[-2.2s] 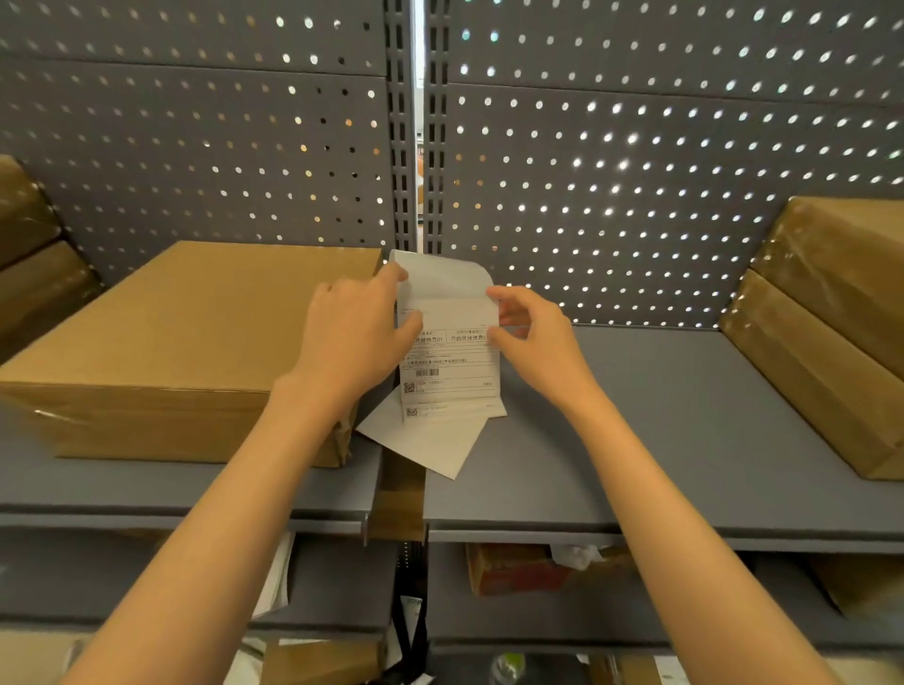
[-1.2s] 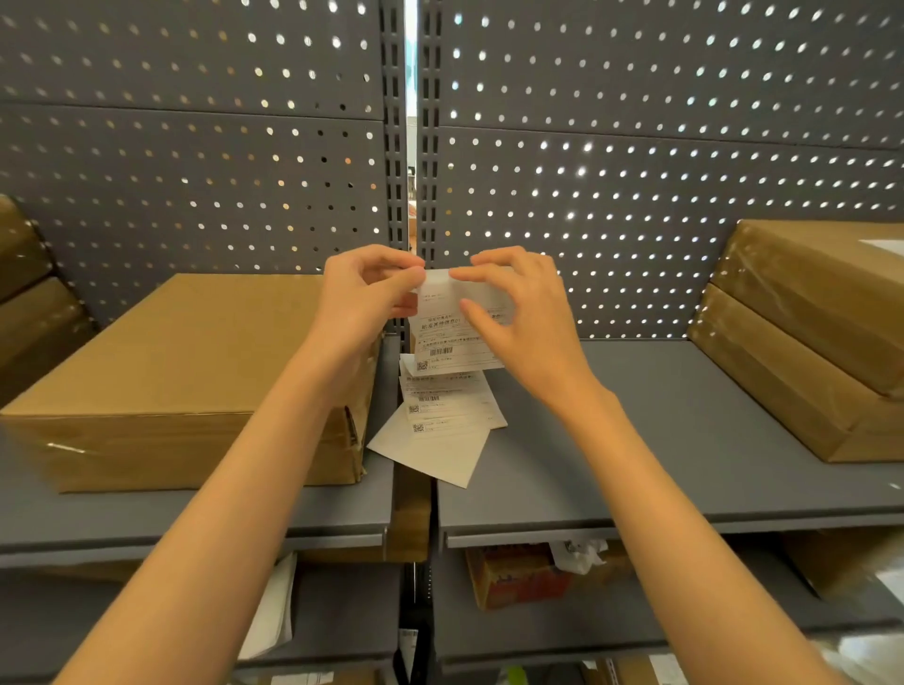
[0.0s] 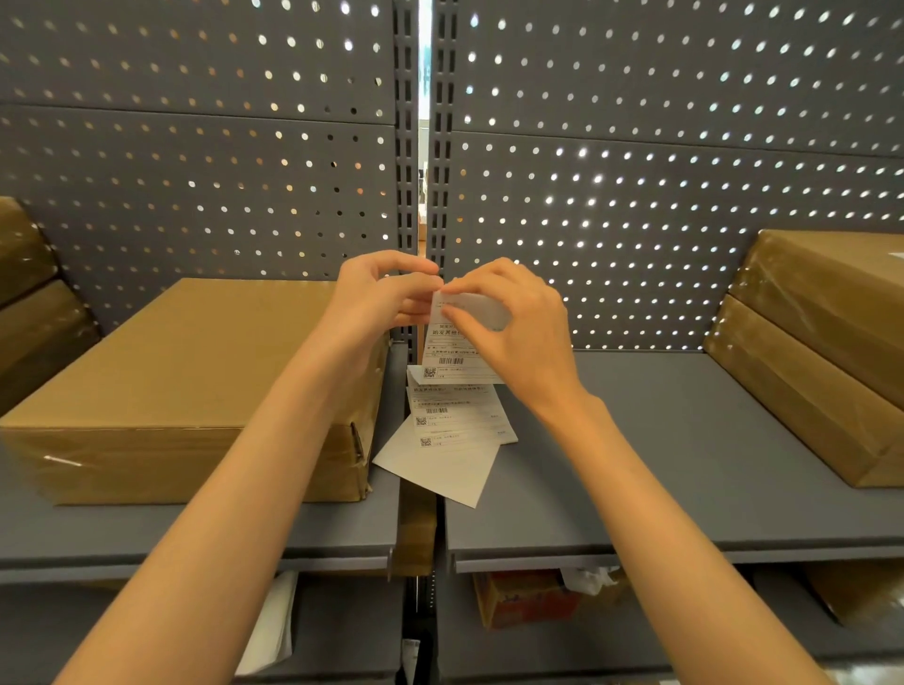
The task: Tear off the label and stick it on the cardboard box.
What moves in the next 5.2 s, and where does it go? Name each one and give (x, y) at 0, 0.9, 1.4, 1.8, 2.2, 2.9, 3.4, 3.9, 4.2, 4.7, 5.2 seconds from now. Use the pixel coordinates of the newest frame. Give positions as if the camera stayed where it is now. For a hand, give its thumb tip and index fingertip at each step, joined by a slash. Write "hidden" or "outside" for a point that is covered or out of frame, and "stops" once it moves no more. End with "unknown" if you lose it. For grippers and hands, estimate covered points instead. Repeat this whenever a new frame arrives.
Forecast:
white printed shipping label: (458, 336) (459, 338) (459, 338) (460, 336) (460, 337) (471, 336) (488, 337) (508, 353) (526, 373) (559, 428) (510, 412)
blank label backing sheet: hidden hidden hidden hidden (446, 294) (451, 301) (449, 310) (447, 319) (446, 327) (452, 338) (443, 375)
left hand: (440, 279)/(441, 270) (438, 283)/(436, 269) (448, 279)/(440, 263) (438, 270)/(449, 267) (442, 291)/(452, 268) (423, 274)/(430, 282) (391, 290)/(400, 299) (387, 293)/(396, 303) (385, 294)/(395, 302) (397, 288)/(396, 282) (538, 338)/(526, 335)
right hand: (447, 302)/(443, 287) (448, 299)/(442, 290) (452, 300)/(446, 300) (458, 306)/(452, 305) (462, 310)/(457, 308) (481, 331)/(476, 332) (522, 354)/(512, 351) (569, 368)/(560, 362) (595, 373)/(586, 366) (614, 371)/(609, 365) (551, 356)/(548, 342)

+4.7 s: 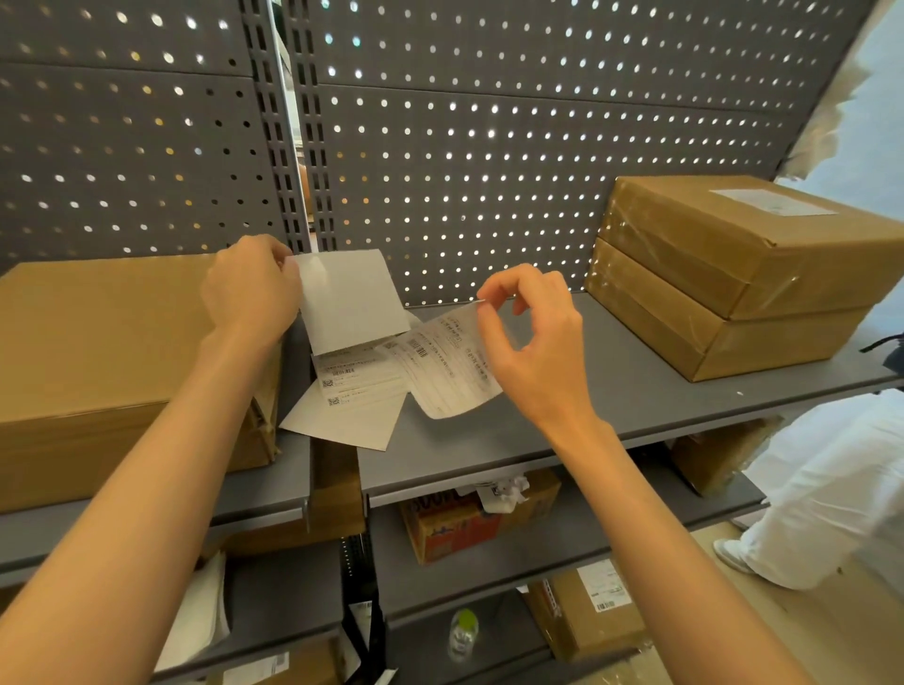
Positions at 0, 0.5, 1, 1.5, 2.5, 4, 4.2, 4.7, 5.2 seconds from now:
white printed shipping label: (446, 362) (401, 354) (350, 350) (303, 336) (53, 270) (110, 315) (107, 309) (98, 318) (109, 319)
blank label backing sheet: (350, 299) (341, 335) stops
left hand: (282, 252)/(281, 247) (412, 279)/(404, 279) (345, 306)/(344, 306) (251, 294)/(256, 297) outside (56, 319)/(46, 298) (58, 315)/(34, 296) (46, 280)/(67, 271) (96, 314)/(123, 287)
right hand: (487, 304)/(483, 300) (431, 298)/(427, 284) (367, 311)/(352, 277) (327, 300)/(342, 212) (141, 288)/(126, 229) (159, 323)/(159, 277) (154, 321)/(164, 275) (119, 271)/(130, 249) (98, 305)/(116, 286)

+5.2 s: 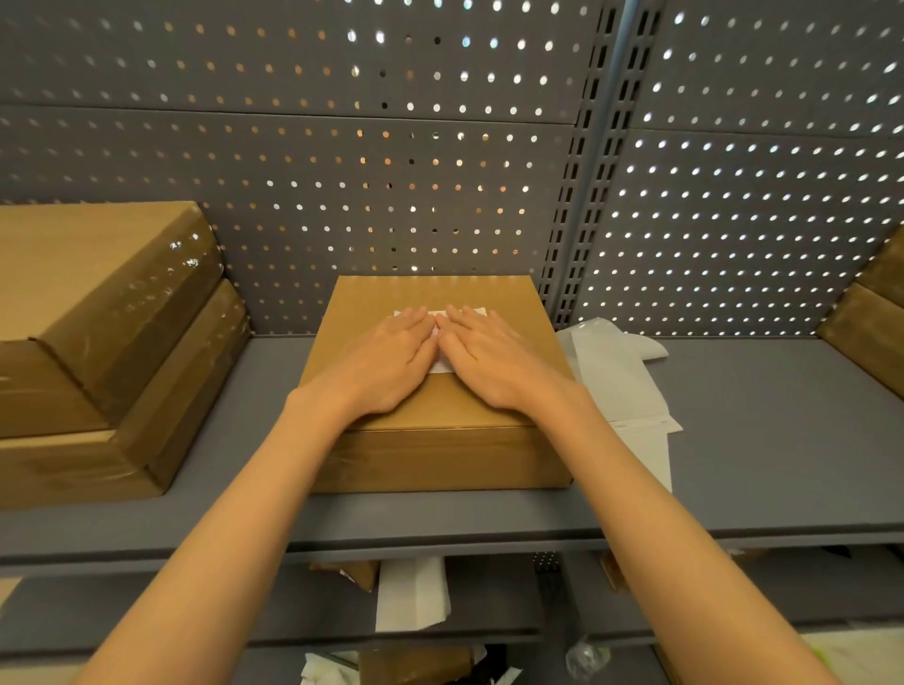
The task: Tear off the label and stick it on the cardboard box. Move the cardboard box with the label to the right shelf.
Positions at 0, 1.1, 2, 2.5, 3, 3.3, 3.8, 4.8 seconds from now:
white printed shipping label: (439, 339) (445, 344) (445, 344) (445, 344) (448, 326) (480, 284) (738, 253) outside
flat brown cardboard box: (439, 391) (439, 391) (439, 391) (437, 392) (436, 378) (464, 341) (705, 321) outside
left hand: (436, 335)/(438, 308) (401, 351)/(401, 324) (383, 377)/(379, 335) (335, 382)/(315, 349) (336, 377)/(313, 332) (336, 353)/(318, 290) (575, 329)/(535, 248) outside
right hand: (443, 329)/(435, 308) (482, 351)/(486, 320) (507, 375)/(511, 333) (537, 378)/(558, 352) (547, 377)/(568, 345) (602, 354)/(631, 314) outside outside

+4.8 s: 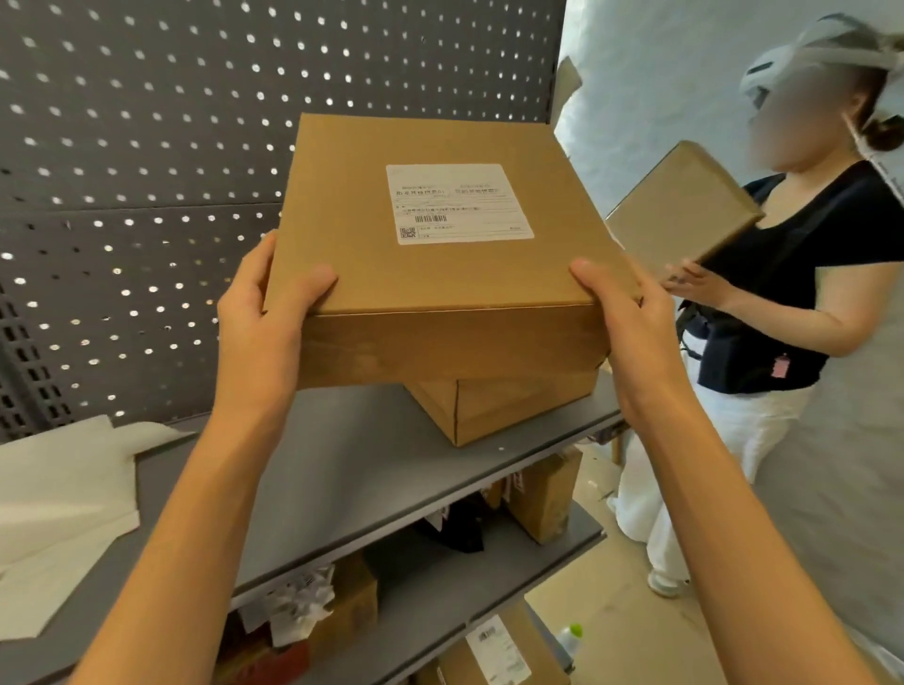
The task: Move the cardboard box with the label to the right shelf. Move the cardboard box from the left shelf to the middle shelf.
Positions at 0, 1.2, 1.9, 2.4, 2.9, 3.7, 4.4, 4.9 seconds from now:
white printed shipping label: (458, 202) (507, 187) (489, 206) (477, 204) (477, 204) (477, 204) hidden hidden
flat brown cardboard box: (444, 254) (469, 239) (451, 265) (447, 263) (434, 240) stops
left hand: (326, 259)/(319, 220) (490, 202)/(502, 193) (473, 205)/(492, 210) (486, 194)/(427, 172) (547, 291)/(515, 274) outside unknown
right hand: (573, 251)/(587, 234) (609, 199)/(594, 198) (594, 204)/(588, 207) (618, 194)/(595, 210) (634, 281)/(624, 249) (358, 487)/(340, 448) unknown

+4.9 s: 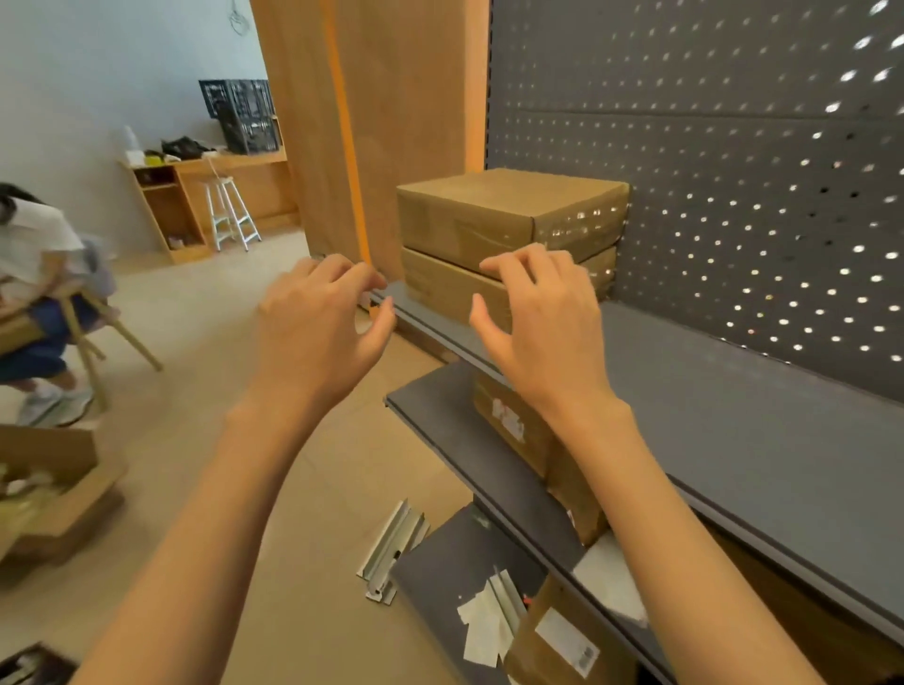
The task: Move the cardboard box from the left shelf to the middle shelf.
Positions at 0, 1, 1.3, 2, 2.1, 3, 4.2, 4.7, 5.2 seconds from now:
flat brown cardboard box: (508, 219) (508, 219) (501, 225) (523, 182) (539, 183) (784, 332) (734, 371) (729, 369) (756, 372)
left hand: (389, 296)/(376, 287) (416, 176)/(415, 175) (423, 180)/(436, 191) (434, 152)/(444, 156) (448, 154)/(450, 156) (658, 283)/(648, 270) (641, 320)/(631, 306) (638, 317)/(625, 287) (751, 325)/(733, 315)
right hand: (481, 291)/(492, 272) (510, 191)/(570, 188) (514, 195)/(567, 222) (556, 181)/(571, 185) (577, 183)/(589, 185) outside (887, 427)/outside (883, 419)/outside outside

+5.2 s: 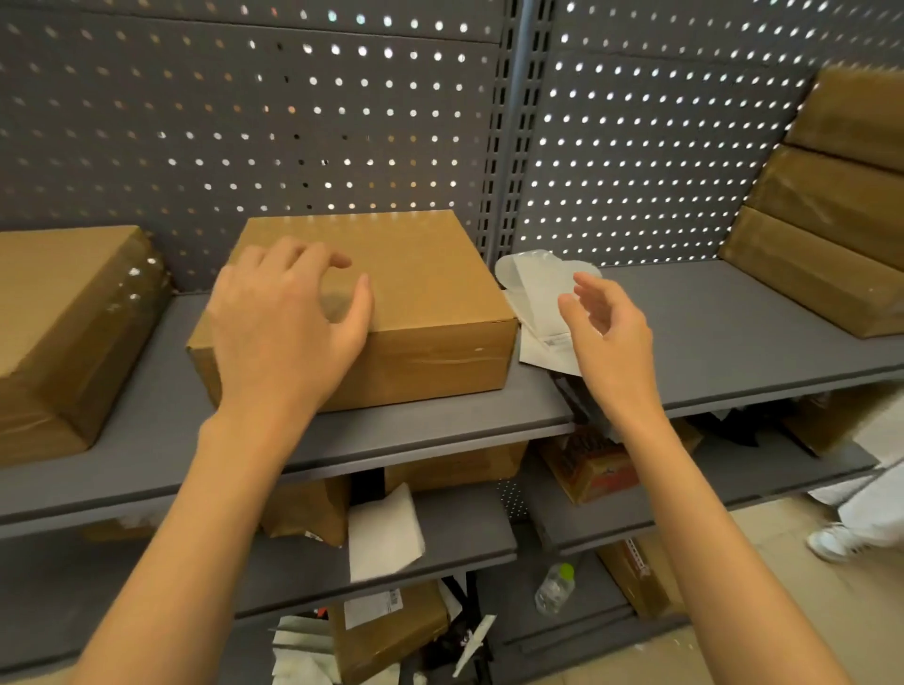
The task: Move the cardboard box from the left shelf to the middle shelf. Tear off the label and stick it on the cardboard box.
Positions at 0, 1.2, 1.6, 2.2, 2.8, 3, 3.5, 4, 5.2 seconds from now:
white shipping label with backing: hidden (578, 308) (609, 267) (619, 276) (616, 276) (617, 276) (615, 279) (611, 278) (609, 272)
left hand: (361, 269)/(337, 265) (575, 314)/(548, 277) (584, 234)/(584, 236) (602, 219)/(615, 230) (603, 218)/(606, 231) (604, 222)/(606, 234) (601, 226)/(609, 236) (594, 216)/(602, 229) (585, 214)/(590, 216)
right hand: (566, 293)/(573, 268) (600, 306)/(592, 284) (647, 237)/(642, 217) (633, 236)/(624, 221) (627, 240)/(620, 225) (627, 240)/(620, 229) (621, 246)/(618, 241) (622, 250)/(618, 247) (634, 256)/(629, 254)

